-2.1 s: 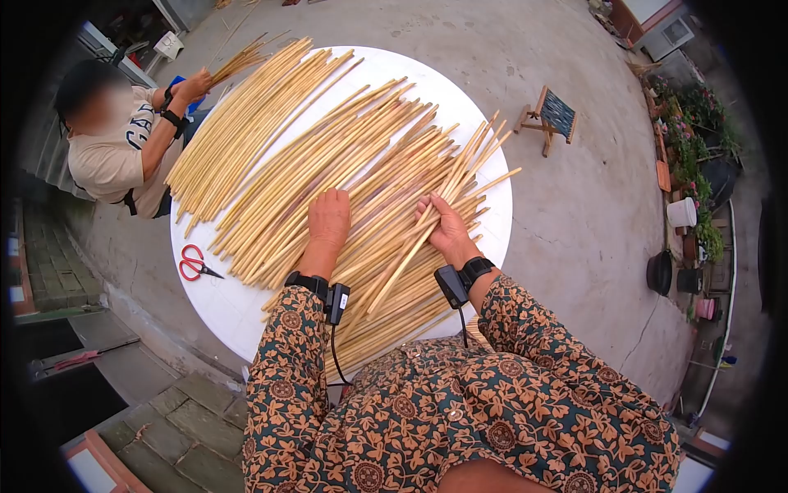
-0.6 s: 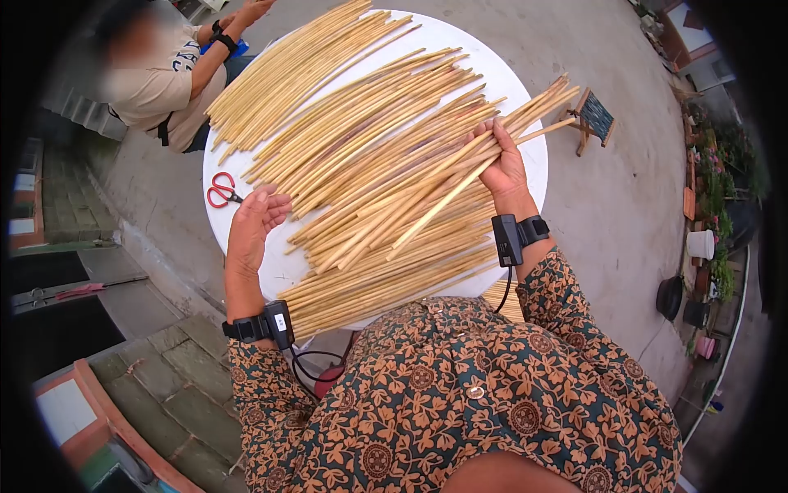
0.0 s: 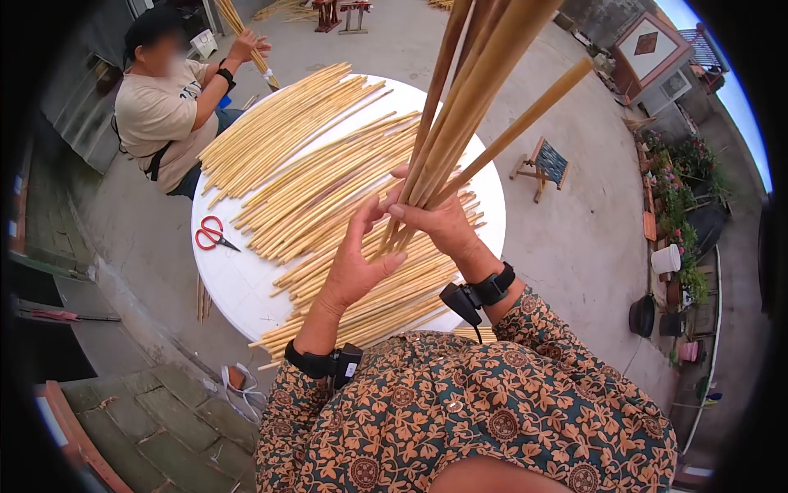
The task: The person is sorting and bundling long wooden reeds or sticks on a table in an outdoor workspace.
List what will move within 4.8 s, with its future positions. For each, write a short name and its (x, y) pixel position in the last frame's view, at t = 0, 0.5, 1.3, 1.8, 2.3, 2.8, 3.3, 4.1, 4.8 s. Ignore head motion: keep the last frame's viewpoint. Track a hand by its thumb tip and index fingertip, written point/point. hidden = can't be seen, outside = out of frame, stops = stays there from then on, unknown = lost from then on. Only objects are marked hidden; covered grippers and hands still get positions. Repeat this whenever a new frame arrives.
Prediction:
bundle of long reeds: (458, 117) (486, 89) (483, 162) (439, 202) (421, 221) (435, 196) (372, 241) (398, 210) (409, 211)
left hand: (403, 256)/(373, 198) (424, 233)/(385, 181) (317, 219)/(314, 218) (350, 236)/(348, 233) (326, 212)/(316, 190) (342, 164)/(338, 155) (268, 203)/(262, 197) (300, 179)/(297, 173) (320, 180)/(311, 169)
right hand: (394, 210)/(394, 177) (400, 185)/(404, 168) (471, 143)/(474, 148) (432, 190)/(428, 191) (418, 204)/(418, 202) (428, 185)/(430, 186) (359, 231)/(360, 229) (388, 201)/(389, 198) (400, 201)/(402, 200)

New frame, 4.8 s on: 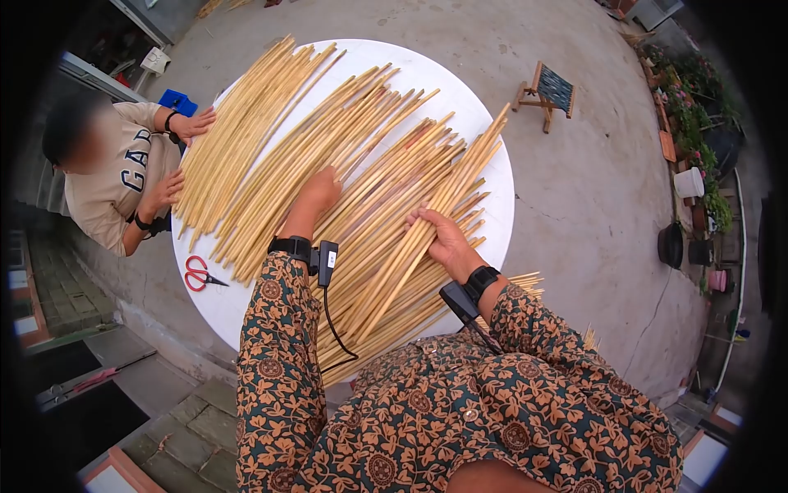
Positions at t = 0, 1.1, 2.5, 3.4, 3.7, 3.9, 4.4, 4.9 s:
bundle of long reeds: (430, 219) (442, 217) (420, 235) (431, 224) (433, 222) (433, 221) (441, 219) (446, 214)
single long reed: hidden hidden hidden (312, 191) (317, 200) (318, 201) (321, 187) (413, 234)
left hand: (340, 185)/(331, 173) (336, 180)/(336, 178) (310, 205)/(310, 200) (318, 194)/(315, 189) (324, 200)/(318, 191) (324, 202)/(319, 193) (327, 190)/(324, 182) (412, 249)/(410, 240)
right hand: (420, 210)/(422, 208) (441, 205)/(436, 204) (426, 214)/(426, 214) (430, 208)/(429, 209) (436, 205)/(434, 207) (434, 205)/(433, 205) (444, 201)/(440, 202) (452, 194)/(442, 195)

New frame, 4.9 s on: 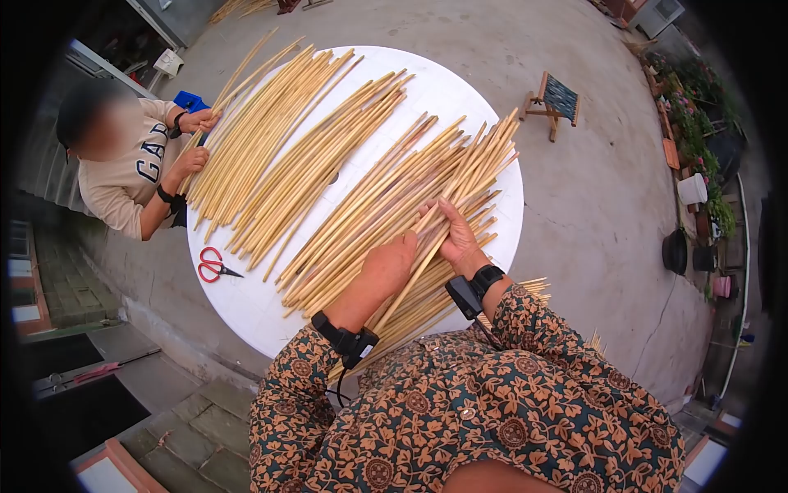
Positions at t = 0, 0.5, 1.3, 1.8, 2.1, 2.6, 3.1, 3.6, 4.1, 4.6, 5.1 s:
bundle of long reeds: (438, 219) (431, 229) (447, 210) (451, 197) (450, 195) (447, 203) (441, 204) (446, 195) (404, 226) (430, 222) (411, 226)
small bunch of thin reeds: hidden hidden hidden hidden hidden (356, 137) (346, 161) (364, 150) (301, 185) (343, 151) (367, 208)
left hand: (406, 255)/(404, 246) (332, 199)/(316, 179) (357, 187)/(346, 162) (392, 141)/(390, 140) (396, 139)/(394, 139) (369, 134)/(365, 132) (365, 150)/(361, 150) (386, 143)/(382, 142) (320, 167)/(318, 164) (359, 149)/(354, 144) (380, 176)/(387, 175)
right hand: (443, 199)/(434, 201) (433, 211)/(428, 212) (444, 197)/(439, 198) (449, 186)/(443, 188) (446, 183)/(440, 186) (445, 190)/(438, 192) (439, 191)/(432, 191) (444, 182)/(437, 184) (400, 213)/(393, 213) (429, 206)/(421, 207) (407, 211)/(400, 210)

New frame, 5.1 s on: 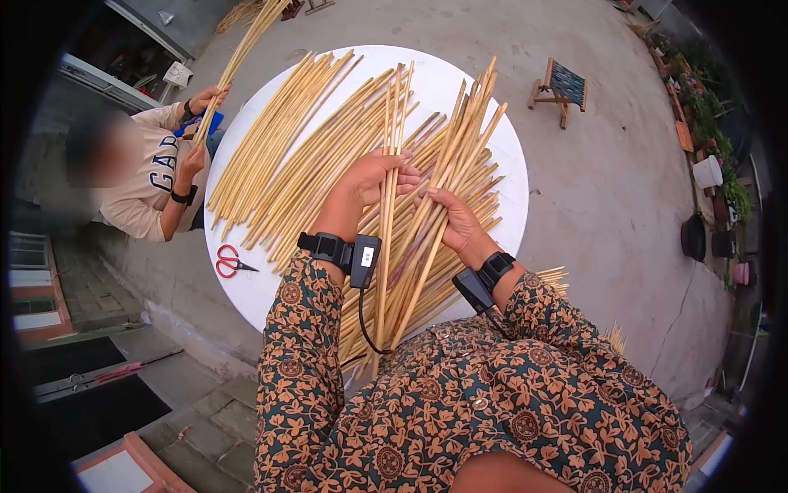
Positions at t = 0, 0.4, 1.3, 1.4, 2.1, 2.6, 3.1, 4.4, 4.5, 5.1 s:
bundle of long reeds: (435, 206) (448, 204) (449, 190) (459, 188) (480, 203) (463, 177) (477, 184) (455, 207) (452, 207) (441, 216)
small bunch of thin reeds: (389, 187) (396, 184) (399, 202) (415, 194) (248, 5) (274, 78) hidden hidden hidden hidden
left hand: (403, 154)/(409, 155) (415, 150)/(416, 154) (410, 166)/(418, 168) (432, 170)/(434, 168) outside (283, 72)/(275, 61) (455, 207)/(443, 207) (357, 179)/(349, 165) (344, 177)/(341, 165) (416, 235)/(416, 226)
right hand: (431, 190)/(423, 189) (444, 187)/(439, 186) (445, 174)/(436, 176) (452, 172)/(442, 171) (487, 180)/(484, 180) (460, 160)/(456, 161) (475, 166)/(469, 165) (456, 190)/(445, 189) (452, 190)/(442, 190) (447, 197)/(438, 194)

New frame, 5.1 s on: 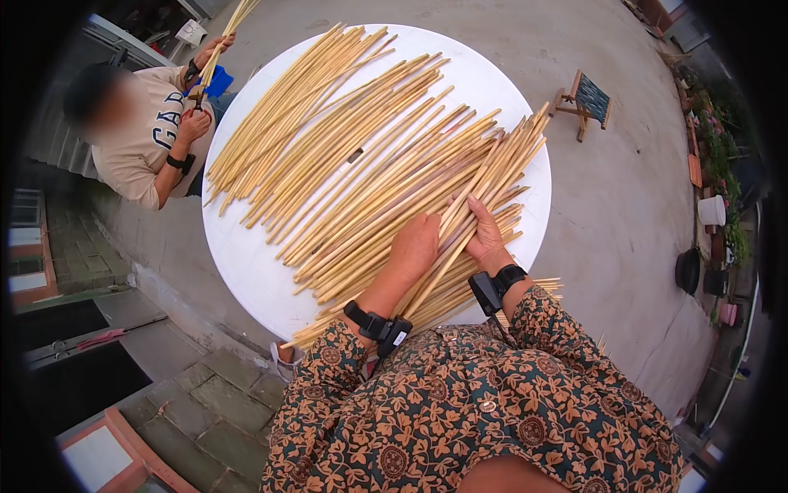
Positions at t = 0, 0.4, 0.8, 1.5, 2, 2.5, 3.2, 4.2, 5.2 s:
bundle of long reeds: (462, 216) (455, 227) (466, 216) (467, 217) (483, 206) (471, 217) (474, 208) (479, 204) (475, 217)
single long reed: hidden hidden hidden hidden hidden hidden hidden (355, 145) (366, 166)
left hand: (436, 231)/(437, 222) (416, 209)/(413, 206) (336, 189)/(336, 185) (434, 247)/(438, 239) (462, 247)/(453, 233) (466, 276)/(438, 247) (373, 164)/(352, 142) (352, 146)/(349, 143) (362, 165)/(373, 171)
right hand: (470, 198)/(460, 194) (462, 204)/(456, 201) (467, 200)/(459, 197) (473, 201)/(465, 195) (492, 194)/(472, 188) (479, 201)/(469, 187) (480, 190)/(470, 188) (487, 186)/(473, 185) (484, 196)/(474, 194)

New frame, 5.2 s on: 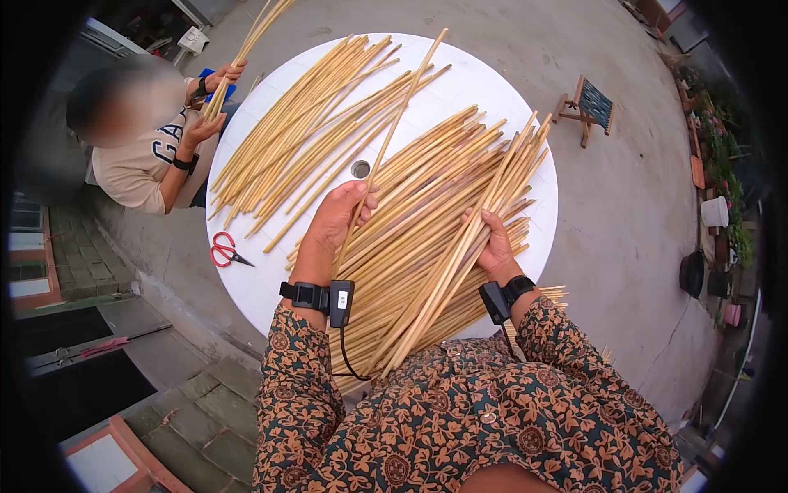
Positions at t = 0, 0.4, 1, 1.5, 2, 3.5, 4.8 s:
bundle of long reeds: (475, 232) (482, 228) (486, 219) (478, 229) (480, 215) (486, 215) (490, 215)
single long reed: (368, 185) (416, 219) (460, 226) hidden hidden hidden hidden
single thin reed: (323, 185) (323, 185) (323, 185) (358, 183) (278, 144) (312, 123) hidden
left hand: (365, 184)/(375, 189) (420, 208)/(423, 213) (458, 232)/(457, 231) (362, 187)/(360, 186) (288, 135)/(286, 125) (400, 180)/(397, 172) (382, 159)/(382, 156)
right hand: (484, 211)/(474, 209) (488, 209)/(479, 207) (491, 198)/(478, 192) (487, 206)/(476, 202) (486, 197)/(474, 195) (492, 197)/(480, 195) (499, 201)/(488, 186)

